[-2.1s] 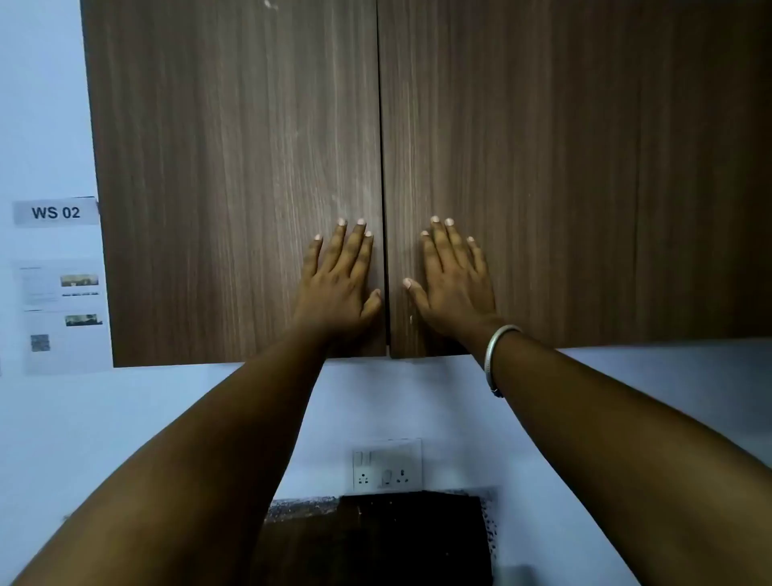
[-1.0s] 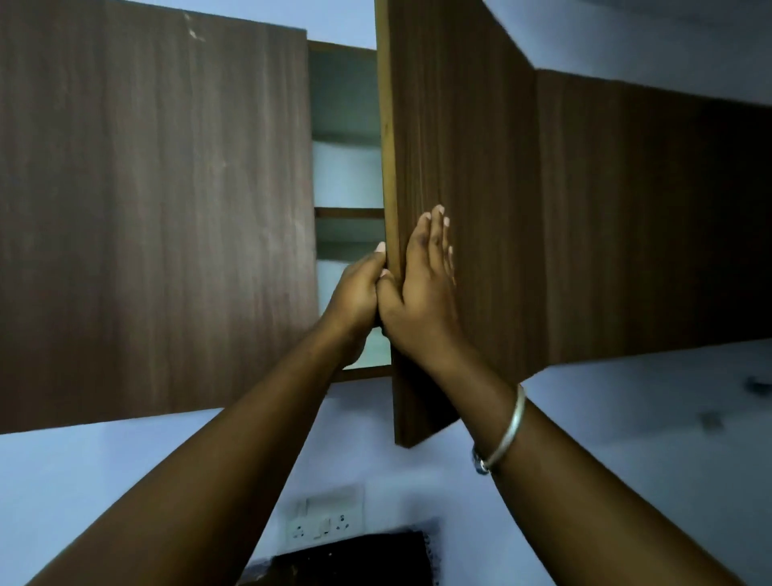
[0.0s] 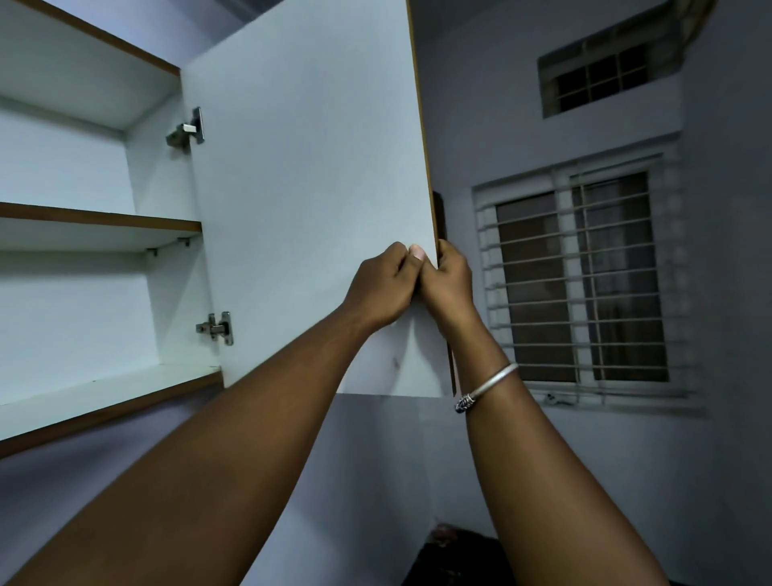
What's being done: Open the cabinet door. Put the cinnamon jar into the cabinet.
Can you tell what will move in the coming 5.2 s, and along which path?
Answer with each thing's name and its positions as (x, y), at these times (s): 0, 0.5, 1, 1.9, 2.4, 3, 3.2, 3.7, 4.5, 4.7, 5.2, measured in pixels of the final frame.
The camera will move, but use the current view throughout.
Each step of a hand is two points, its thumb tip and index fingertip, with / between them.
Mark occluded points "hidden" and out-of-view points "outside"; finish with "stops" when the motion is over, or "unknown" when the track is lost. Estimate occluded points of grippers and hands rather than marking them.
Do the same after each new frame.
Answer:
left hand: (416, 245)/(405, 277) (340, 251)/(345, 260) outside unknown
right hand: (414, 248)/(413, 249) (338, 255)/(347, 223) outside unknown

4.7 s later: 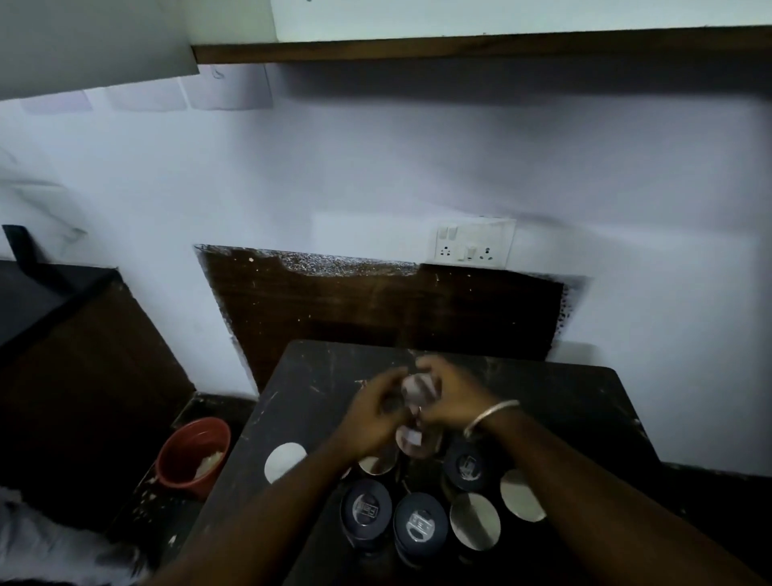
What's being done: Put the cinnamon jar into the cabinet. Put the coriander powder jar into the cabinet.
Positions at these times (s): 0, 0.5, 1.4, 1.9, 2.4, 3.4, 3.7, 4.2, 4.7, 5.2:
small steel-lidded cinnamon jar: (420, 413) (482, 272) (513, 260) (490, 227) outside outside outside stops
grey-lidded coriander powder jar: (468, 469) (468, 469) (468, 469) (468, 469) (468, 469) (468, 469) (468, 469) (468, 469) (462, 474) (458, 452)
left hand: (417, 410)/(415, 372) (451, 222)/(452, 177) (465, 196)/(474, 155) (452, 170)/(458, 132) outside (325, 24)/(325, 37) (325, 26)/(325, 37) (350, 71)/(352, 75) (416, 451)/(429, 445) (418, 423)/(424, 431)
right hand: (414, 422)/(413, 364) (522, 204)/(480, 206) (571, 191)/(538, 159) (540, 165)/(523, 133) outside outside outside (342, 64)/(361, 90) (449, 460)/(463, 439) (441, 447)/(459, 412)

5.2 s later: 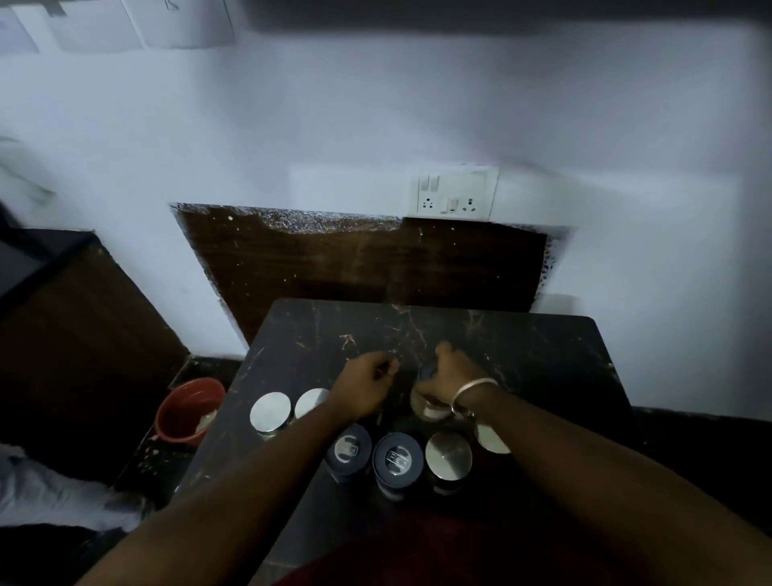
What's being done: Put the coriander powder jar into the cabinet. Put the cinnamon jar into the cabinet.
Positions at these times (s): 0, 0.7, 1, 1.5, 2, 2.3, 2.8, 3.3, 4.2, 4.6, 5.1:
grey-lidded coriander powder jar: (432, 394) (428, 198) (435, 196) (435, 193) (430, 191) (425, 176) outside outside outside stops
left hand: (394, 368)/(399, 375) (383, 148)/(379, 113) (382, 142)/(399, 105) (387, 129)/(416, 102) (379, 121)/(410, 101) (373, 95)/(391, 58) outside outside outside outside (400, 357)/(385, 384)
right hand: (416, 390)/(435, 358) (470, 159)/(473, 113) (493, 151)/(493, 104) (497, 139)/(493, 93) (489, 140)/(485, 91) (470, 118)/(470, 74) outside outside outside outside (424, 450)/(423, 394)

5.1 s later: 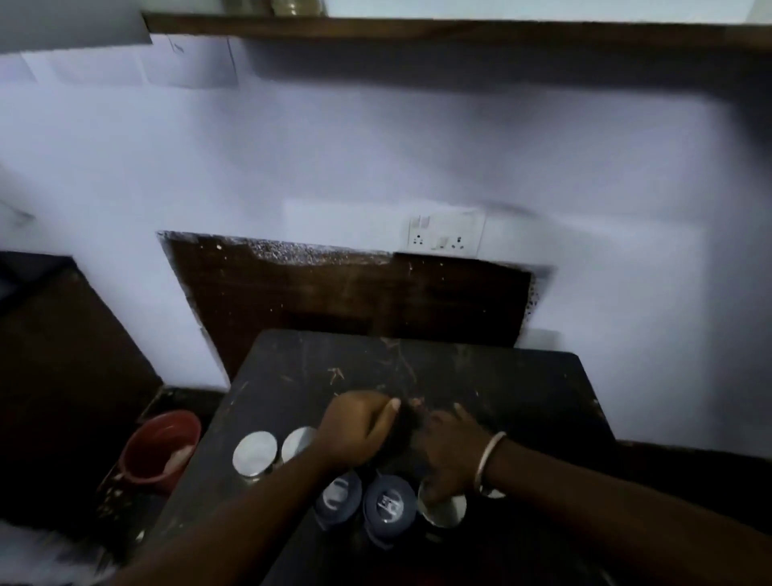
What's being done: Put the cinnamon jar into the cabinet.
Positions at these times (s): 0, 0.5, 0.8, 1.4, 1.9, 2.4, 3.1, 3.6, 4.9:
larger steel-lidded cinnamon jar: (442, 510) (452, 486) (462, 414) (488, 319) (485, 312) (472, 298) (421, 92) outside outside
left hand: (397, 397)/(381, 426) (384, 389)/(387, 418) (413, 345)/(431, 331) (421, 241)/(458, 239) (408, 249)/(442, 260) (404, 241)/(441, 254) (363, 43)/(404, 74) outside outside/(304, 10)
right hand: (420, 495)/(417, 434) (432, 491)/(421, 426) (432, 402)/(425, 339) (516, 252)/(499, 220) (497, 262)/(482, 223) (491, 252)/(476, 211) (422, 81)/outside outside outside

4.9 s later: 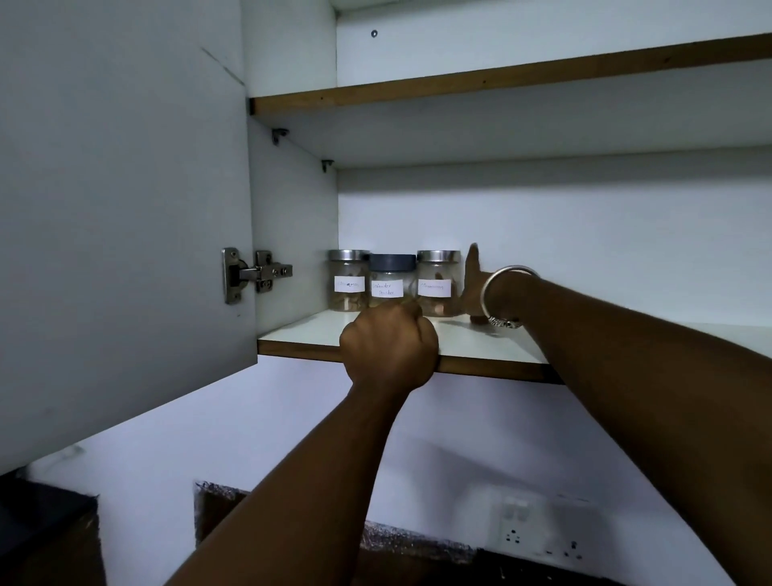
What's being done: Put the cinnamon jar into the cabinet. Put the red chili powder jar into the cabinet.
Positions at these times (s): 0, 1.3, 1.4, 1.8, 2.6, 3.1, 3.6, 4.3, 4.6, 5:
red chilli powder jar: hidden outside outside outside hidden hidden hidden outside (644, 322) (510, 291)
left hand: (414, 319)/(410, 335) outside outside unknown
right hand: (409, 274)/(435, 269) outside outside unknown

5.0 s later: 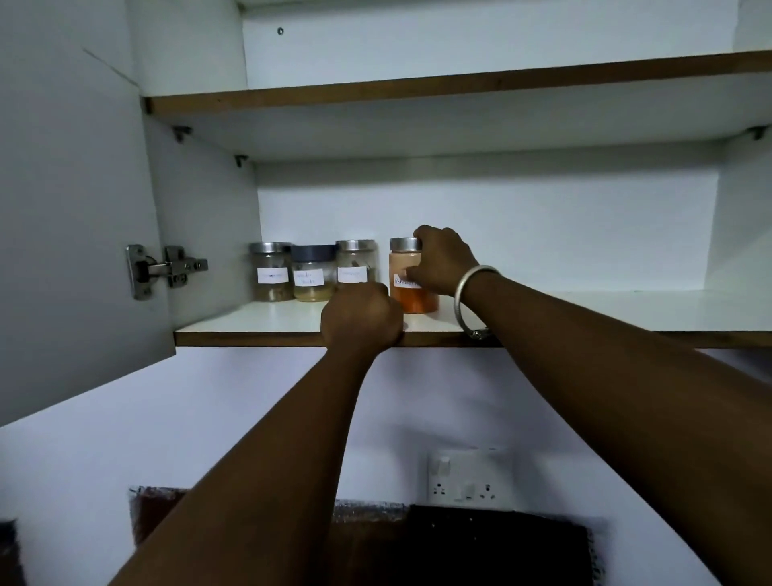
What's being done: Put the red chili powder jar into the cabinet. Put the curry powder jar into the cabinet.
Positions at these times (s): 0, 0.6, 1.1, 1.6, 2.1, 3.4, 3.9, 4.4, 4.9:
red chilli powder jar: (413, 275) (395, 272) stops
grey-lidded garam masala jar: outside outside outside outside outside hidden outside outside (475, 285)
left hand: (384, 297)/(384, 310) (386, 293)/(383, 304) (396, 291)/(392, 304) outside/(427, 550) outside outside outside (503, 456)/(489, 403) (409, 306)/(403, 316)
right hand: (402, 277)/(416, 253) (390, 271)/(397, 256) (409, 335)/(422, 342) outside/(396, 557) outside outside outside (540, 551)/(527, 442) (458, 273)/(471, 252)

